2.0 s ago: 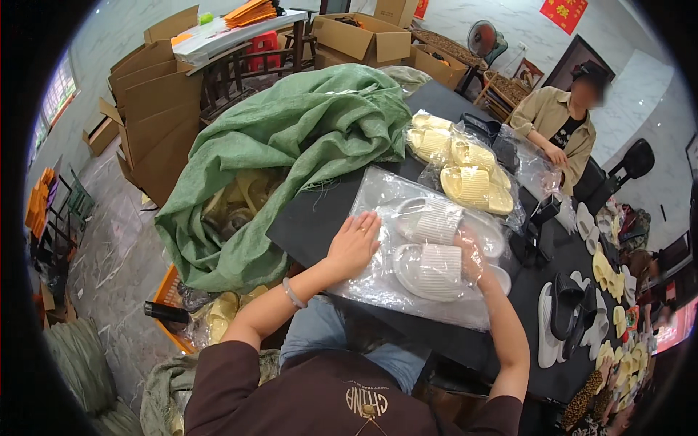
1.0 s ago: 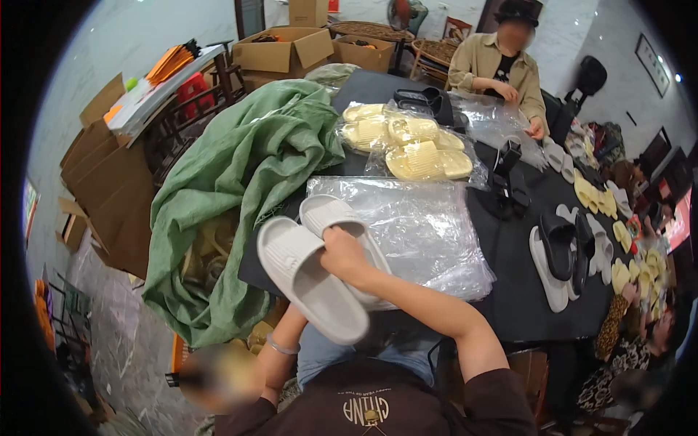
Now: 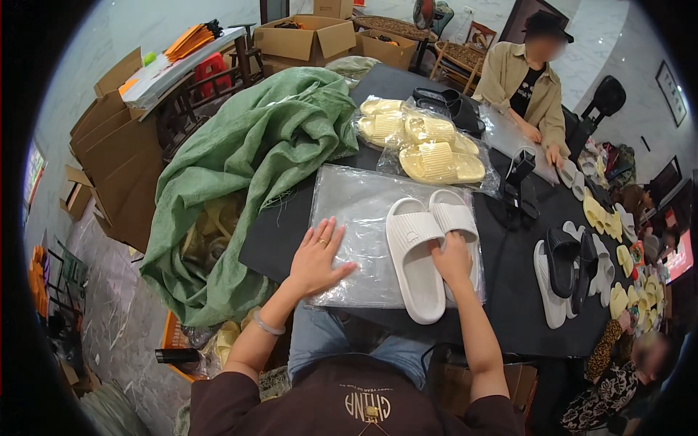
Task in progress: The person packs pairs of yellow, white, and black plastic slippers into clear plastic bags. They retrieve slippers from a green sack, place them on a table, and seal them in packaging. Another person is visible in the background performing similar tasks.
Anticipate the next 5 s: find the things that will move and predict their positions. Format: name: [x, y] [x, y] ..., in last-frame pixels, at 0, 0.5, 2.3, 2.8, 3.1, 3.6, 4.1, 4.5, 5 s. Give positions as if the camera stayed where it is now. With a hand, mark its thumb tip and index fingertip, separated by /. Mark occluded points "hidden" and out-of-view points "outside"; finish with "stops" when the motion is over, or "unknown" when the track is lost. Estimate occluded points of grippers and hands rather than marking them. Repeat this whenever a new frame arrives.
pair of white slippers: [432, 251] [404, 230] [421, 240] [439, 237] [493, 244] [516, 305] [551, 273] [555, 279] [551, 279]
left hand: [355, 267]/[340, 226] [359, 279]/[342, 228] [351, 253]/[344, 227] [355, 256]/[346, 227] [351, 255]/[343, 227] [348, 256]/[340, 228] [350, 257]/[342, 229] [355, 255]/[345, 228] [258, 228]/[256, 222]
right hand: [435, 244]/[446, 234] [411, 228]/[413, 216] [421, 231]/[430, 220] [447, 223]/[453, 219] [510, 235]/[512, 228] [528, 296]/[530, 291] [563, 273]/[565, 271] [564, 279]/[573, 266] [383, 254]/[379, 246]

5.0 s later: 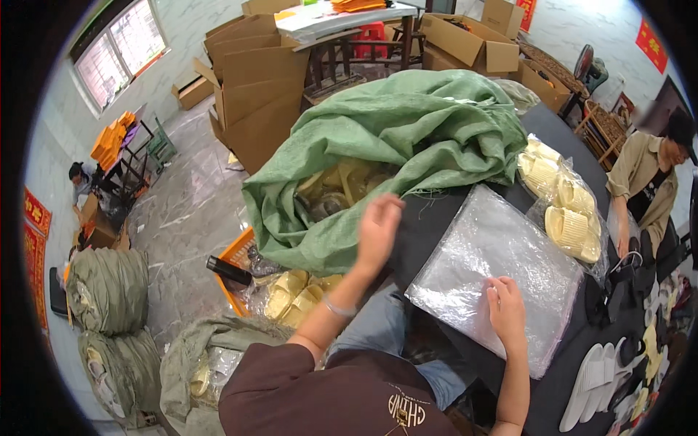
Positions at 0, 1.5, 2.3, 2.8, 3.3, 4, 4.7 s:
pair of yellow slippers: hidden [438, 194] [510, 275] [510, 274] [509, 272] [569, 303] [501, 249]
clear plastic bag: hidden [433, 186] [504, 287] [502, 282] [502, 280] [513, 269] [537, 304]
left hand: [395, 211]/[395, 204] [390, 290]/[392, 243] [469, 212]/[472, 197] [472, 235]/[479, 216] [478, 239]/[483, 223] [458, 235]/[445, 240] [468, 244]/[486, 232]
right hand: [493, 292]/[493, 282] [520, 280]/[514, 269] [555, 357]/[572, 348] [520, 301]/[535, 285] [511, 270]/[516, 269] [569, 308]/[571, 293] [517, 241]/[521, 236]

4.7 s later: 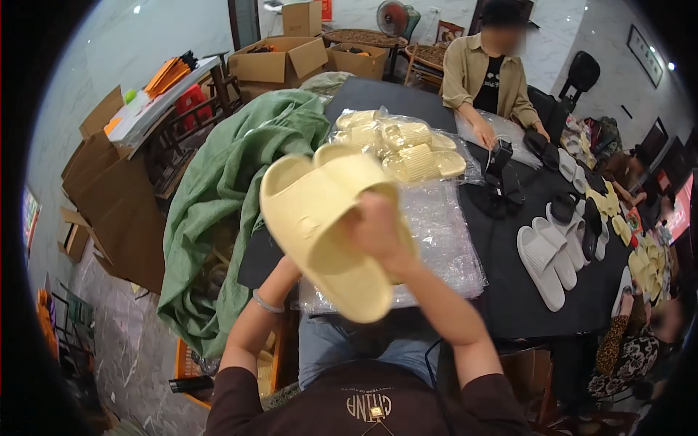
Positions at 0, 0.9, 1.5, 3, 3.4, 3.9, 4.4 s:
pair of yellow slippers: [336, 227] [439, 238] [442, 237] [570, 260] [576, 241] [574, 250] [574, 250]
clear plastic bag: [428, 242] [381, 247] [381, 247] [381, 247] [381, 247] [381, 247] [388, 244]
left hand: [326, 238]/[335, 219] [333, 237]/[323, 211] [350, 277]/[339, 249] [345, 278]/[335, 250] [348, 276]/[338, 248] [332, 262]/[320, 236] [308, 234]/[304, 225]
right hand: [347, 211]/[351, 204] [439, 224]/[449, 226] [441, 223]/[452, 217] [579, 252]/[579, 248] [590, 241]/[594, 236] [479, 240]/[486, 229] [463, 248]/[475, 235]

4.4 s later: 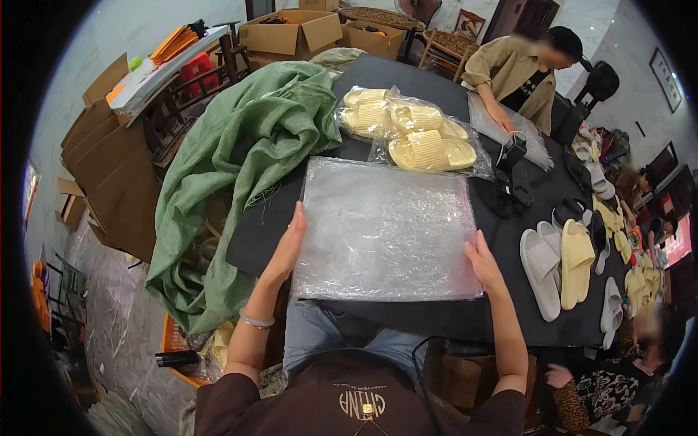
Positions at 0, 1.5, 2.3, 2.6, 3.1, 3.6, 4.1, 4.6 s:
left hand: [303, 215]/[300, 204] [336, 255]/[337, 237] [341, 255]/[340, 236] [341, 257]/[341, 238] [340, 256]/[339, 238] [340, 256]/[340, 237] [340, 258]/[336, 236] [334, 254]/[335, 235]
right hand: [465, 244]/[478, 231] [555, 152]/[553, 151] [434, 261]/[436, 257] [457, 244]/[462, 244] [505, 148]/[514, 143] [369, 229]/[368, 226] [340, 235]/[337, 226] [340, 233]/[336, 225]

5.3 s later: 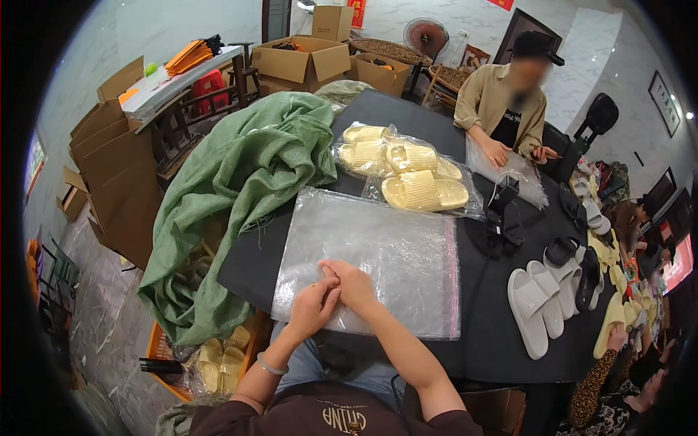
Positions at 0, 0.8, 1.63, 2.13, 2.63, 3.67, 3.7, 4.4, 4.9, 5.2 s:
left hand: [338, 291]/[337, 283] [339, 294]/[338, 284] [338, 294]/[337, 285] [338, 294]/[336, 285] [337, 293]/[336, 284] [286, 279]/[289, 268] [273, 271]/[276, 262] [224, 222]/[221, 225] [212, 197]/[204, 195] [184, 183]/[174, 180]

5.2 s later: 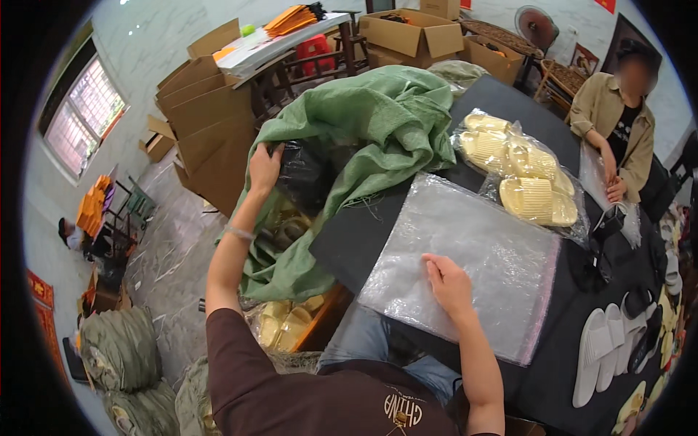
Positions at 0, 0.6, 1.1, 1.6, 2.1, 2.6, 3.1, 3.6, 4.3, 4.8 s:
pair of black slippers: [303, 174] [286, 133] [425, 123] [470, 268] [451, 272] [450, 269] [452, 260] [476, 261] [487, 267] [491, 271]
clear plastic bag: [303, 174] [300, 149] [426, 141] [470, 254] [460, 266] [457, 262] [458, 260] [462, 265] [469, 273] [470, 269]
left hand: [280, 147]/[268, 143] [203, 69]/[211, 72] outside [382, 233]/[383, 230] [368, 283]/[361, 266] [379, 292]/[384, 265] [377, 287]/[381, 269] [354, 288]/[351, 274] [367, 298]/[374, 285] [413, 275]/[410, 243]
right hand: [430, 264]/[427, 259] [430, 259]/[426, 253] [438, 252]/[430, 248] [560, 249]/[543, 235] [520, 297]/[521, 282] [479, 277]/[480, 267] [450, 265]/[464, 255] [482, 264]/[486, 252] [497, 274]/[498, 264] [507, 277]/[509, 267]

